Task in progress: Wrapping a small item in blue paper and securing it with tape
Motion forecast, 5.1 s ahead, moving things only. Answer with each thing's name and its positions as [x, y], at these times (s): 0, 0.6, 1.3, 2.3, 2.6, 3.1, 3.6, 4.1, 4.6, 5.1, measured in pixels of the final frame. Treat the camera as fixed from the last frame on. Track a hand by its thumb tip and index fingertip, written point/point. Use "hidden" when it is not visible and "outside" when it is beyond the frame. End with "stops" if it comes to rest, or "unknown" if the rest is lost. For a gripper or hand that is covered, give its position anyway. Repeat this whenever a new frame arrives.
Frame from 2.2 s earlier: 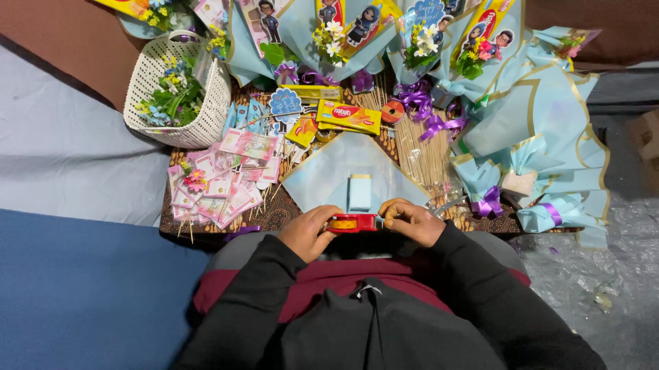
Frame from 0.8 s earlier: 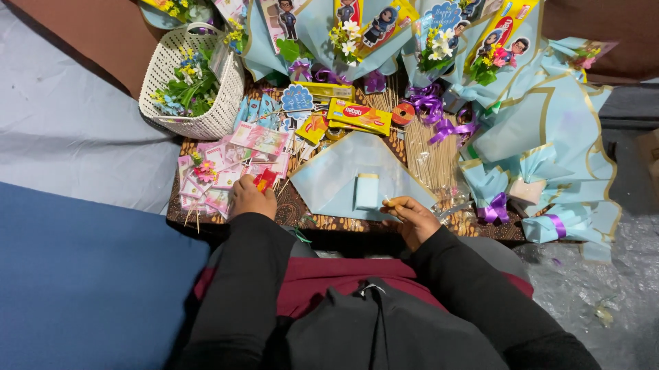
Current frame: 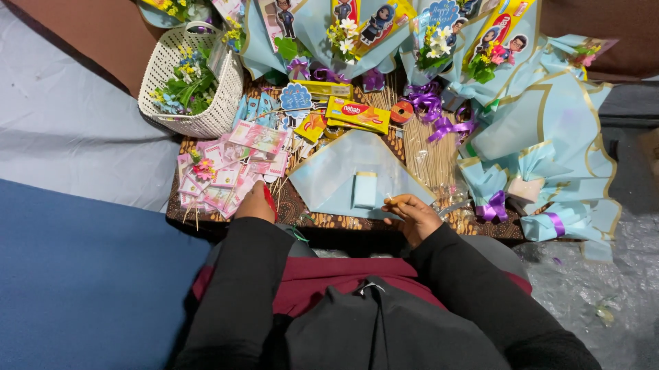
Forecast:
light blue gold-edged wrapping sheet: [353, 166] [353, 166] [353, 166] [355, 169] [355, 169] [356, 169] [356, 169] [357, 169] [366, 171] [376, 175]
left hand: [268, 206]/[260, 186] [321, 203]/[325, 195] [343, 239]/[355, 223] [336, 240]/[344, 226] [336, 239]/[345, 224] [310, 208]/[294, 200] [307, 211]/[294, 204] [332, 208]/[316, 197] [337, 203]/[324, 201] [346, 208]/[344, 212]
right hand: [400, 204]/[395, 202] [401, 203]/[395, 199] [374, 211]/[361, 187] [370, 221]/[357, 203] [371, 221]/[358, 204] [370, 218]/[358, 202] [371, 219]/[359, 206] [368, 221]/[355, 209] [370, 221]/[357, 200] [370, 222]/[360, 199]

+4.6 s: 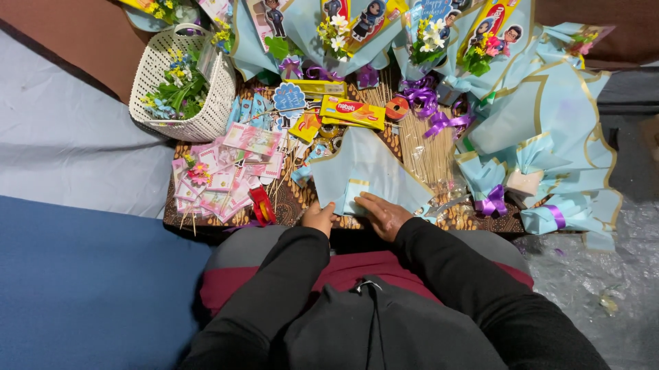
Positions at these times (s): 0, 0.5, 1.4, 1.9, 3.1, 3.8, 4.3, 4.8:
light blue gold-edged wrapping sheet: [362, 169] [373, 171] [367, 170] [376, 170] [367, 170] stops
left hand: [335, 202]/[322, 200] [344, 206]/[342, 210] [331, 195]/[330, 197] [336, 184]/[340, 189] [338, 180]/[327, 185] [339, 192]/[325, 185] [335, 192]/[319, 188] [333, 192]/[318, 188]

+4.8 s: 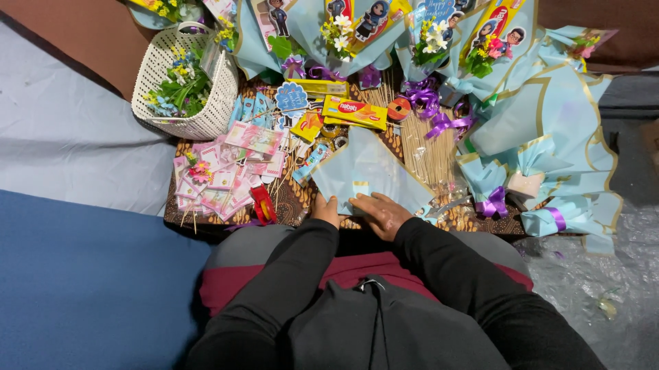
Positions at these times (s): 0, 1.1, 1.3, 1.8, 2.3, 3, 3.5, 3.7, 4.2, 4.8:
left hand: [335, 192]/[320, 188] [315, 175]/[308, 167] [327, 146]/[323, 144] [329, 141]/[327, 147] [332, 219]/[330, 214] [339, 206]/[338, 206] [350, 204]/[348, 214] [364, 227]/[353, 240] [367, 237]/[361, 236] [368, 239]/[361, 233]

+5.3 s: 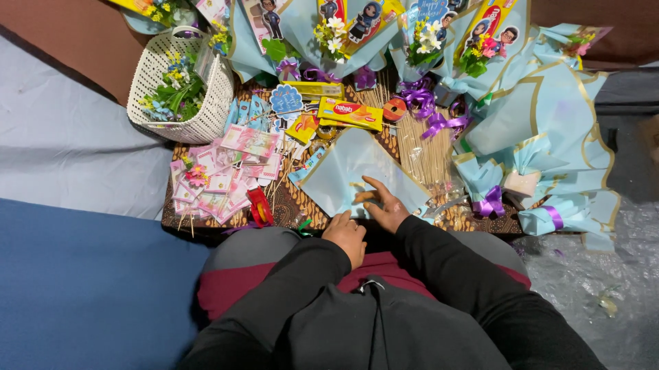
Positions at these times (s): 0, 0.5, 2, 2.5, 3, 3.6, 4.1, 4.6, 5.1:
left hand: [366, 242]/[358, 235] [366, 242]/[360, 233] [365, 242]/[356, 238] [357, 255]/[344, 239] [362, 245]/[356, 233] [364, 242]/[358, 228] [362, 240]/[356, 233] [331, 216]/[328, 215] [342, 212]/[341, 213]
right hand: [366, 206]/[363, 178] [360, 203]/[358, 201] [350, 201]/[356, 196] [351, 200]/[357, 190] [347, 201]/[364, 183] [365, 192]/[366, 172] [358, 214]/[348, 205] stops

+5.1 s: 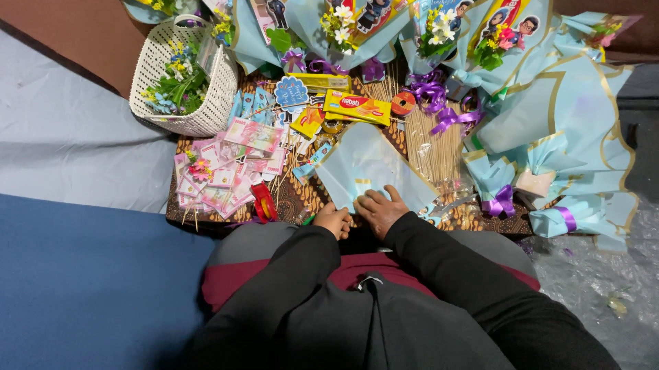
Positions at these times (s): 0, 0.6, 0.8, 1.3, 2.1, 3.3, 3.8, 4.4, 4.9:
left hand: [347, 210]/[345, 211] [333, 195]/[325, 193] [336, 197]/[331, 192] [342, 199]/[339, 188] [339, 196]/[339, 192] [373, 244]/[372, 219] [372, 244]/[371, 213] [374, 244]/[368, 222] [372, 246]/[361, 233]
right hand: [360, 215]/[356, 205] [359, 218]/[354, 204] [361, 218]/[355, 205] [365, 217]/[356, 206] [361, 218]/[355, 204] [375, 211]/[362, 192] [378, 204]/[369, 197] [376, 195]/[368, 188] [367, 211]/[358, 202]

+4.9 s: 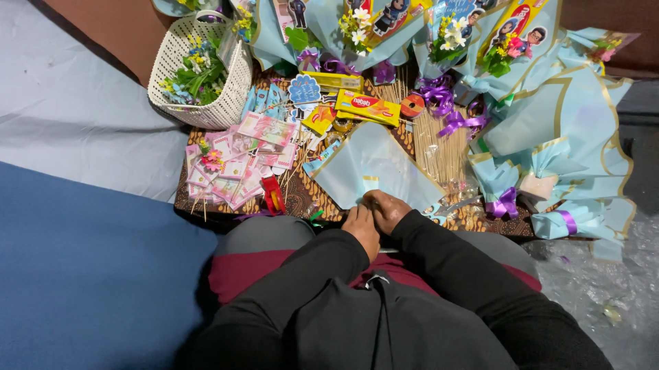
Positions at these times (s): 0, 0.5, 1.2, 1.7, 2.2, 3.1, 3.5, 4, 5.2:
left hand: [378, 241]/[367, 229] [380, 239]/[372, 228] [364, 217]/[364, 215] [335, 201]/[334, 203] [341, 187]/[332, 179] [342, 192]/[332, 183] [343, 188]/[333, 183] [339, 191]/[330, 185] [335, 191]/[325, 198]
right hand: [374, 207]/[365, 198] [382, 209]/[365, 202] [371, 214]/[359, 203] [368, 216]/[358, 204] [370, 219]/[358, 205] [373, 215]/[359, 205] [374, 217]/[362, 207] [371, 220]/[357, 205] [367, 221]/[355, 205]

